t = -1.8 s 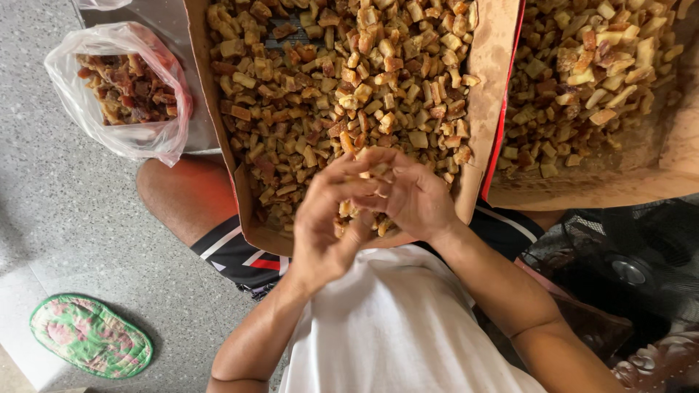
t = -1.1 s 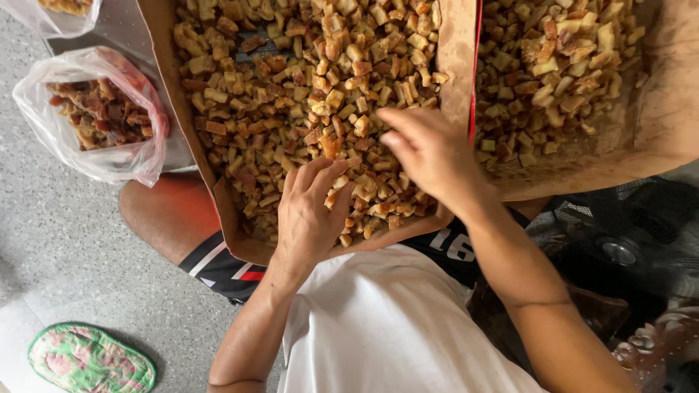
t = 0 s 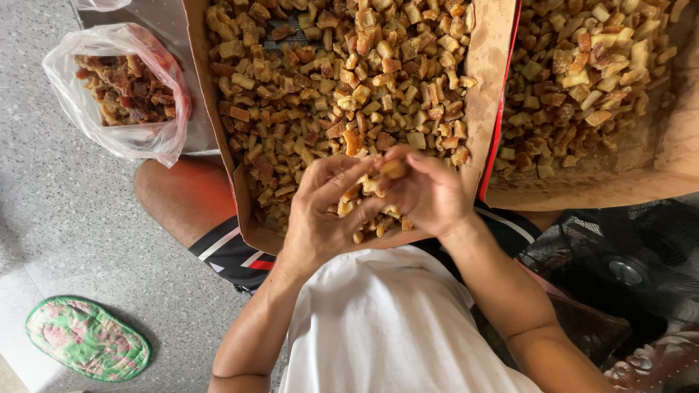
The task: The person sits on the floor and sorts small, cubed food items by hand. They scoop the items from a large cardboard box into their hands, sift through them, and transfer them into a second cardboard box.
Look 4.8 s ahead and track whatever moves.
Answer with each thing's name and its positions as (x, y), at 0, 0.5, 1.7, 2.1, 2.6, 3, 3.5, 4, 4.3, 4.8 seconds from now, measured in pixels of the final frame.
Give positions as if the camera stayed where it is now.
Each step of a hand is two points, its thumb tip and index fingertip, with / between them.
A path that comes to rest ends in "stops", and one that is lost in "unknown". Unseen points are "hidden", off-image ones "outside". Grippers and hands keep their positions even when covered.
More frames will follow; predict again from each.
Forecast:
handful of golden food cubes: hidden hidden (383, 174) (367, 191) (371, 185) (405, 187) hidden hidden hidden hidden
handful of golden food cubes: hidden hidden hidden hidden hidden hidden hidden hidden (334, 152) (360, 172)
left hand: (379, 208)/(367, 161) (350, 204)/(331, 161) (334, 187)/(338, 172) (365, 196)/(351, 177) (343, 199)/(341, 184) (376, 211)/(380, 188) (356, 189)/(335, 142) (346, 139)/(332, 107) (305, 150)/(321, 132) (301, 170)/(329, 152)
right hand: (418, 156)/(397, 154) (494, 144)/(502, 120) (426, 138)/(371, 145) (394, 188)/(354, 172) (411, 174)/(366, 155) (429, 172)/(399, 159) (467, 173)/(490, 120) (363, 160)/(355, 111) (360, 162)/(350, 137) (419, 140)/(386, 128)

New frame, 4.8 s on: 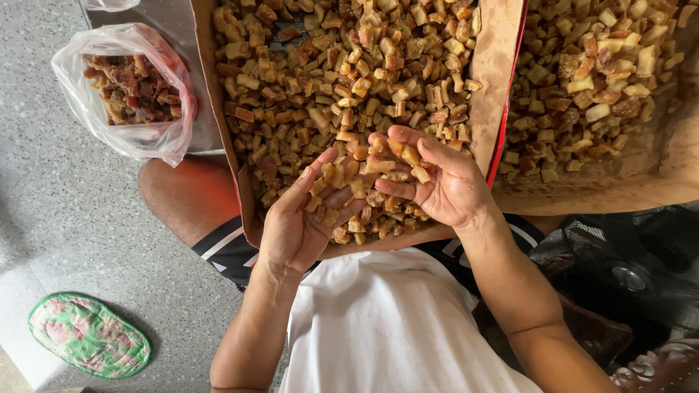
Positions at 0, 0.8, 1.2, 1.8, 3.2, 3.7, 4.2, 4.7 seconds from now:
handful of golden food cubes: (366, 172) (375, 176) (376, 177) (381, 177) (390, 188) hidden hidden hidden
left hand: (307, 169)/(336, 151) (310, 170)/(354, 142) (318, 170)/(352, 144) (323, 167)/(351, 148) (362, 189)/(377, 188) (309, 162)/(311, 145) (335, 158)/(313, 114) (333, 150)/(329, 128)
right hand: (427, 141)/(394, 129) (453, 130)/(399, 127) (439, 167)/(398, 130) (447, 138)/(397, 134) (411, 160)/(378, 156) (621, 94)/(644, 67) (337, 76)/(355, 31) (364, 139)/(356, 122)

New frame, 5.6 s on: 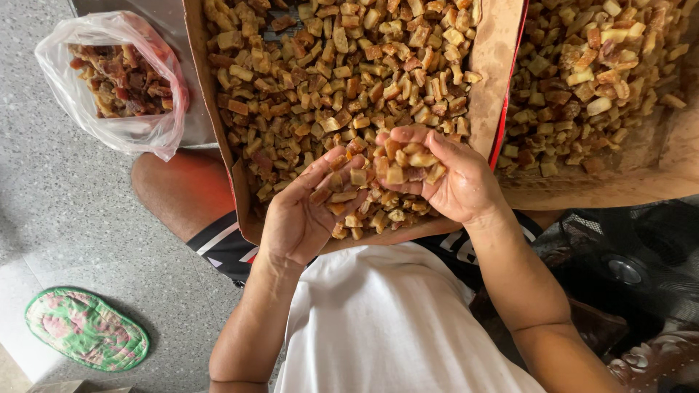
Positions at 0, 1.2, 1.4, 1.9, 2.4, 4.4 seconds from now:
cardboard box of food cubes with red edge: (606, 100) (606, 100) (606, 100) (606, 100) (606, 100) (602, 70)
handful of golden food cubes: (384, 170) (377, 177) (395, 199) (543, 123) hidden hidden
left hand: (314, 168)/(342, 149) (321, 175)/(340, 154) (380, 204)/(390, 188) (324, 181)/(331, 163) (505, 157)/(533, 116) (575, 38)/outside
right hand: (435, 135)/(397, 131) (423, 141)/(381, 146) (395, 155)/(365, 160) (580, 111)/(564, 106) (534, 122)/(655, 69) outside

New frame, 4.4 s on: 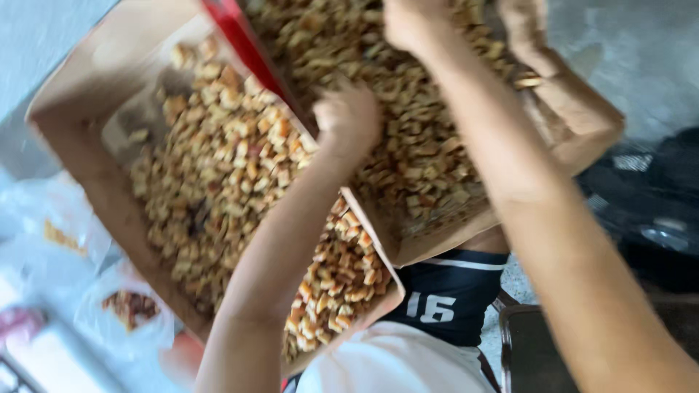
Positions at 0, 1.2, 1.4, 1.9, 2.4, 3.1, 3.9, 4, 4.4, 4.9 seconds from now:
cardboard box of food cubes with red edge: (421, 104) (351, 239) stops
handful of golden food cubes: hidden hidden (292, 324) (290, 338) (299, 327) (293, 336) (284, 348) (300, 329) (379, 206) hidden
left hand: (365, 117)/(351, 63) (306, 337)/(275, 310) (296, 348)/(267, 312) (254, 350)/(275, 324) (255, 353)/(277, 323) (260, 354)/(267, 338) outside/(247, 374) outside/(240, 381) (315, 357)/(281, 327) (334, 346)/(301, 316)
right hand: (405, 19)/(409, 10) (329, 328)/(298, 284) (310, 335)/(286, 312) (301, 306)/(289, 303) (308, 289)/(288, 301) (308, 303)/(283, 319) (297, 297)/(280, 309) (296, 300)/(281, 311) (364, 206)/(358, 197) (353, 343)/(328, 287)

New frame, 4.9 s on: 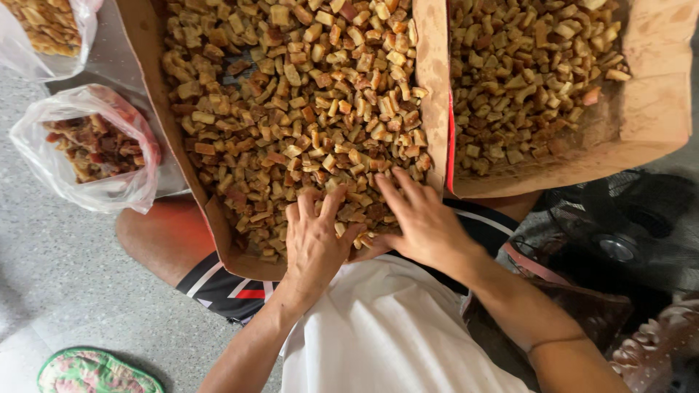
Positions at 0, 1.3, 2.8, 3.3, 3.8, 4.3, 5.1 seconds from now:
handful of golden food cubes: hidden (342, 189) (529, 75) hidden hidden hidden hidden
handful of golden food cubes: hidden hidden hidden hidden hidden (326, 176) (346, 183)
left hand: (360, 228)/(342, 184) (278, 191)/(306, 172) (316, 170)/(280, 132) (325, 176)/(302, 154) (293, 167)/(284, 142) (304, 172)/(316, 161) (289, 188)/(304, 177)
right hand: (376, 234)/(382, 168) (395, 143)/(350, 153) (510, 78)/(517, 54) (371, 135)/(403, 77) (322, 170)/(326, 131) (339, 150)/(327, 149) (388, 164)/(348, 138)

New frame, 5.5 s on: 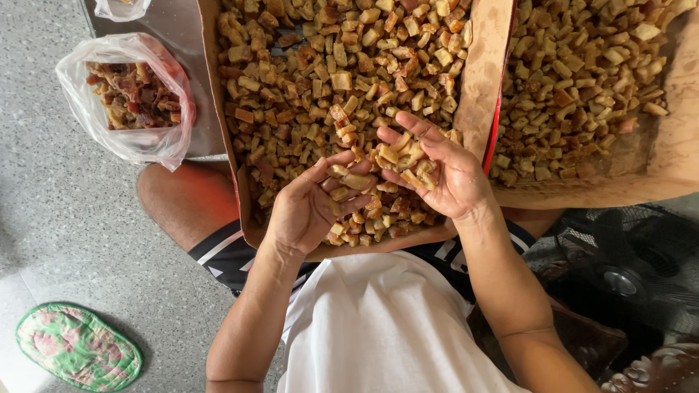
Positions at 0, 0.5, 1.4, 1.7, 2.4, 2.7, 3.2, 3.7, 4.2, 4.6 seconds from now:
handful of golden food cubes: (388, 169) (385, 172) (381, 182) (399, 184) hidden hidden hidden hidden hidden hidden
left hand: (316, 161)/(350, 156) (351, 178)/(354, 164) (364, 206)/(376, 194) (362, 199)/(370, 183) (348, 200)/(339, 190) (318, 197)/(322, 175) (292, 173)/(301, 150) (297, 177)/(309, 146) (315, 168)/(343, 158) (316, 165)/(341, 168)
right hand: (431, 140)/(401, 117) (432, 133)/(388, 131) (393, 152)/(360, 157) (420, 149)/(398, 159) (400, 195)/(408, 150) (367, 205)/(375, 162) (335, 166)/(339, 118) (340, 162)/(344, 133) (420, 131)/(368, 136) (418, 144)/(364, 144)

